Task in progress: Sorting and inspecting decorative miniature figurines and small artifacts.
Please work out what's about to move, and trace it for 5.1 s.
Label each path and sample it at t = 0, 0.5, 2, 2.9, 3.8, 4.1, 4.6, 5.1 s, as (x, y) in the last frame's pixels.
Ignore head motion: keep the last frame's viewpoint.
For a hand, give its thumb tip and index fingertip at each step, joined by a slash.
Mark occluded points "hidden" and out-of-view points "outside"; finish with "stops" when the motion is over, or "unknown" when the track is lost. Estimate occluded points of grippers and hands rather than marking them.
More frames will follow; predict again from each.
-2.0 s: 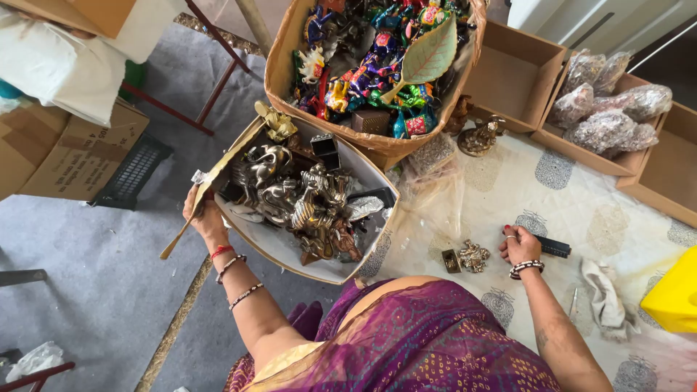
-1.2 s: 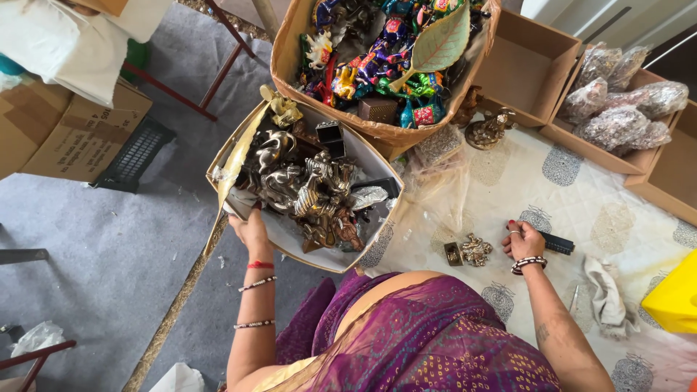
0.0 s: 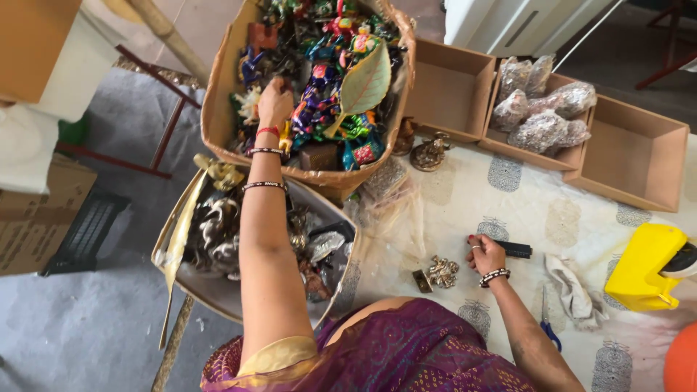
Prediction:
silver animal figurine: hidden (275, 66) (287, 35) (392, 230) (391, 244) (392, 244) (354, 226) (319, 217)
left hand: (287, 91)/(289, 85) (279, 76)/(278, 84) (292, 65)/(301, 74) (387, 250)/(377, 250) (400, 252)/(409, 243) (400, 254)/(410, 244) (342, 227)/(357, 212) (328, 175)/(324, 152)

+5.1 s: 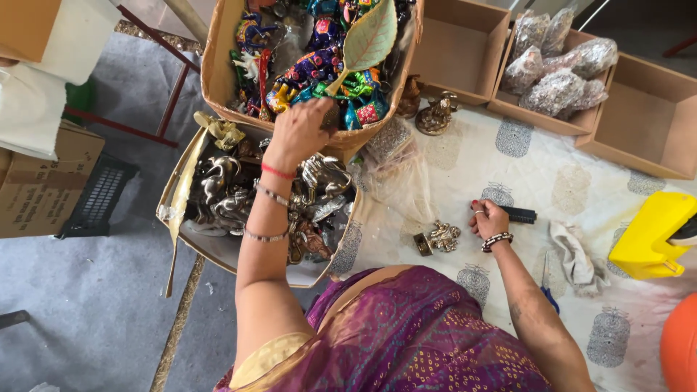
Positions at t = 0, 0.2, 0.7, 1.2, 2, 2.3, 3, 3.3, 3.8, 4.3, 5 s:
green and gold leaf-shaped dish: (369, 38) (369, 38) (365, 31) (367, 32) (360, 29) (251, 10) (240, 67) (236, 67) (211, 114) (235, 165) (266, 156)
left hand: (333, 129)/(330, 104) (330, 87)/(321, 79) (339, 80)/(326, 84) (347, 71)/(332, 72) (332, 74)/(343, 77) (250, 71)/(253, 68) (220, 94)/(218, 94) (217, 92)/(212, 91) (162, 143)/(161, 138) (214, 174)/(216, 163) (317, 170)/(319, 152)

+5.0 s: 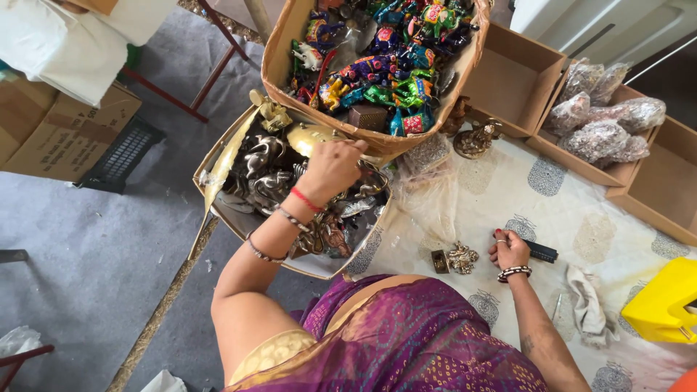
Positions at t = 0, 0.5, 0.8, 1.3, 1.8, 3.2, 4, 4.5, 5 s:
green and gold leaf-shaped dish: (310, 139) (323, 123) stops
dark blue painted camel figurine: hidden hidden hidden (361, 57) (361, 57) hidden (380, 62) (373, 63) outside
dark green painted animal figurine: (377, 94) (377, 94) (377, 94) hidden hidden (391, 48) (314, 59) stops
bright green painted elephant figurine: (415, 89) (415, 89) (415, 89) (415, 89) (416, 52) (349, 40) (349, 40) (349, 40) hidden
left hand: (354, 164)/(360, 148) (399, 234)/(403, 202) (411, 216)/(417, 191) (394, 109)/(409, 69) (402, 83)/(398, 53) (389, 66)/(382, 56) (377, 89)/(388, 83) (361, 83)/(358, 72) (321, 14)/(316, 14)

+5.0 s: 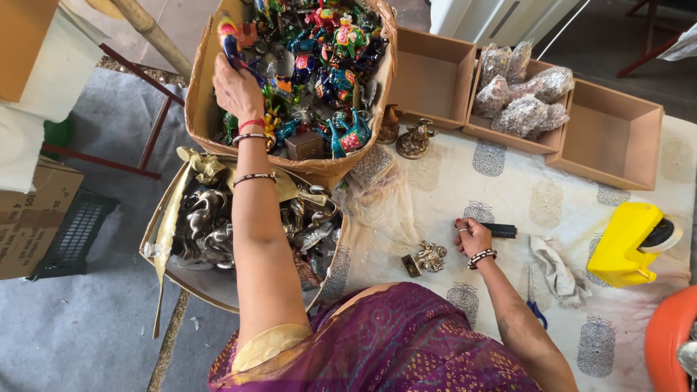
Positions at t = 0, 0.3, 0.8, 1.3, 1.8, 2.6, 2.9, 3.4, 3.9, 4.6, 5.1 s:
ribbed silver figurine: hidden hidden hidden hidden hidden hidden hidden (250, 45) (203, 69) (296, 138) (425, 240)
small oval silver dish: hidden hidden hidden hidden hidden hidden hidden hidden (224, 77) (303, 125) (426, 212)
clear plastic wrap scrap: hidden hidden hidden hidden hidden hidden hidden (294, 102) (191, 130) (253, 196) (366, 257)
dark blue painted camel figurine: (231, 41) (227, 64) stops
left hand: (238, 62)/(234, 63) (297, 95)/(305, 87) (308, 118)/(306, 111) (314, 124)/(305, 109) (303, 109)/(302, 107) (302, 109)/(298, 108) (296, 111)/(292, 103) (265, 70)/(248, 59) (188, 80)/(191, 78) (267, 139)/(272, 133) (408, 224)/(410, 212)
right hand: (459, 222)/(455, 225) (457, 223)/(454, 227) (455, 226)/(452, 230) (455, 226)/(453, 231) (455, 225)/(452, 230) (451, 232)/(448, 235) (450, 229)/(447, 233) (452, 231)/(450, 236) (456, 230)/(453, 234) (455, 227)/(452, 232) (447, 239)/(439, 217)

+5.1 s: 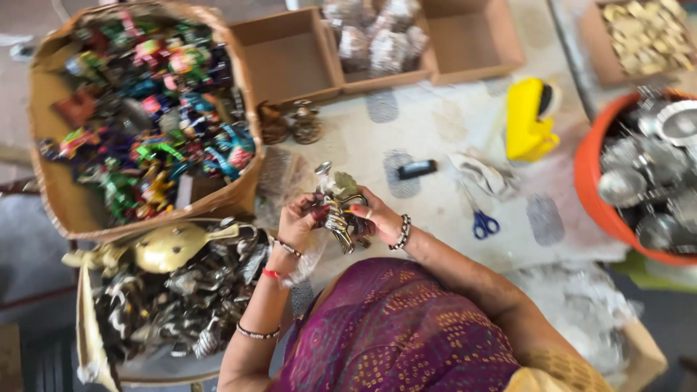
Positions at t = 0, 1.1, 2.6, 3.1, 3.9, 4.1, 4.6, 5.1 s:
ribbed silver figurine: (342, 216) (390, 210) (406, 219) (406, 219) (394, 235) (392, 232) (390, 232) (397, 239)
small oval silver dish: (332, 191) (296, 201) (664, 104) (666, 115) (666, 115) (666, 115) (666, 115) hidden
clear plastic wrap scrap: (305, 261) (278, 196) hidden hidden hidden hidden (131, 379) hidden
left hand: (323, 210)/(320, 199) (282, 210)/(279, 201) (370, 224)/(374, 221) (358, 225)/(361, 223) (371, 244)/(374, 239) (336, 253)/(329, 251) (139, 384)/(145, 347) (373, 246)/(340, 215)
right hand: (357, 204)/(347, 188) (392, 214)/(397, 197) (617, 70)/(629, 71) (607, 91)/(614, 88) (390, 227)/(386, 224) (391, 219)/(389, 215) (374, 225)/(369, 210) (379, 232)/(372, 230)

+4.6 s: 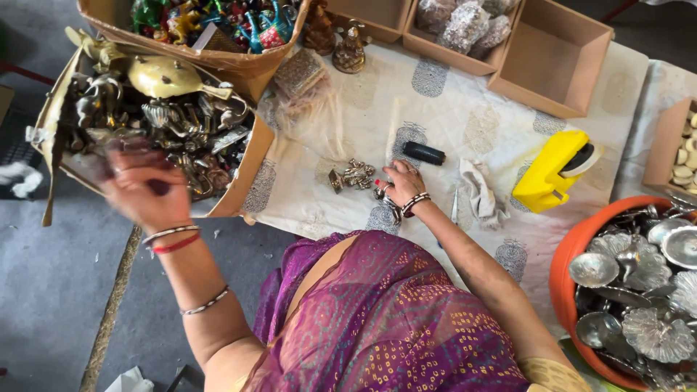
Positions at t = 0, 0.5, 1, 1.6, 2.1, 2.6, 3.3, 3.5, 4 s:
green and gold leaf-shaped dish: (163, 76) (163, 76) (163, 76) (163, 76) (163, 76) (165, 76) (177, 84) (157, 76) (137, 79)
clear plastic wrap scrap: (93, 166) hidden hidden (185, 298) hidden hidden hidden hidden hidden
left hand: (98, 175)/(120, 146) (377, 195)/(367, 147) (316, 210)/(325, 200) (260, 250)/(246, 240) (245, 134)/(248, 122) (196, 87)/(214, 79) (193, 116)/(224, 112) (206, 122)/(218, 118) (182, 117)/(186, 123)
right hand: (380, 184)/(384, 168) (386, 189)/(380, 184) (388, 193)/(382, 187) (392, 192)/(390, 187) (394, 193)/(392, 187) (406, 200)/(397, 188) stops

